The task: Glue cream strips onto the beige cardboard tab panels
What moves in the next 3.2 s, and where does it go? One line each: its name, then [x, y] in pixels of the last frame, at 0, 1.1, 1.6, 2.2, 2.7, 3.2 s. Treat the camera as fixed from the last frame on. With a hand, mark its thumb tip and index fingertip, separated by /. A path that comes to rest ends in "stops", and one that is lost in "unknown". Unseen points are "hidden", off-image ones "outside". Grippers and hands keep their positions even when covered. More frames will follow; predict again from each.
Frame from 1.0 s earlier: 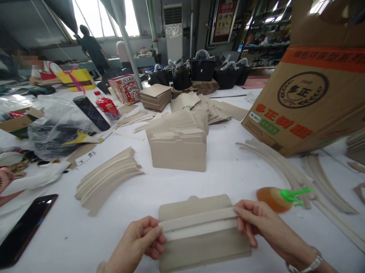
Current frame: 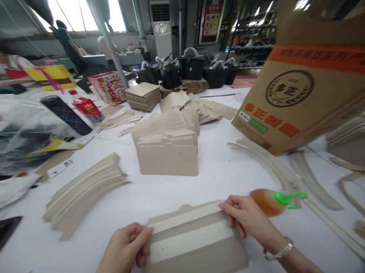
beige cardboard tab panel: [194, 240] [194, 240] [194, 240] [194, 240] [193, 236] [188, 212]
right hand: [218, 203]/[227, 216] [219, 204]/[225, 212] [219, 205]/[223, 213] [212, 219]/[196, 214] [240, 219]/[227, 207] [213, 191]/[208, 184]

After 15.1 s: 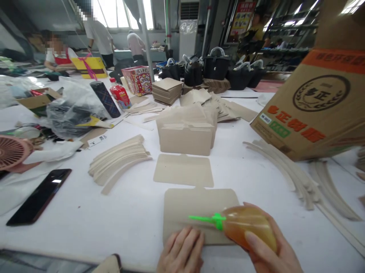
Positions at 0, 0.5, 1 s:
glue bottle with green nozzle: [248, 227] [215, 224] [218, 220]
right hand: [248, 228]/[246, 207] [208, 226]/[221, 202] [209, 223]/[223, 200]

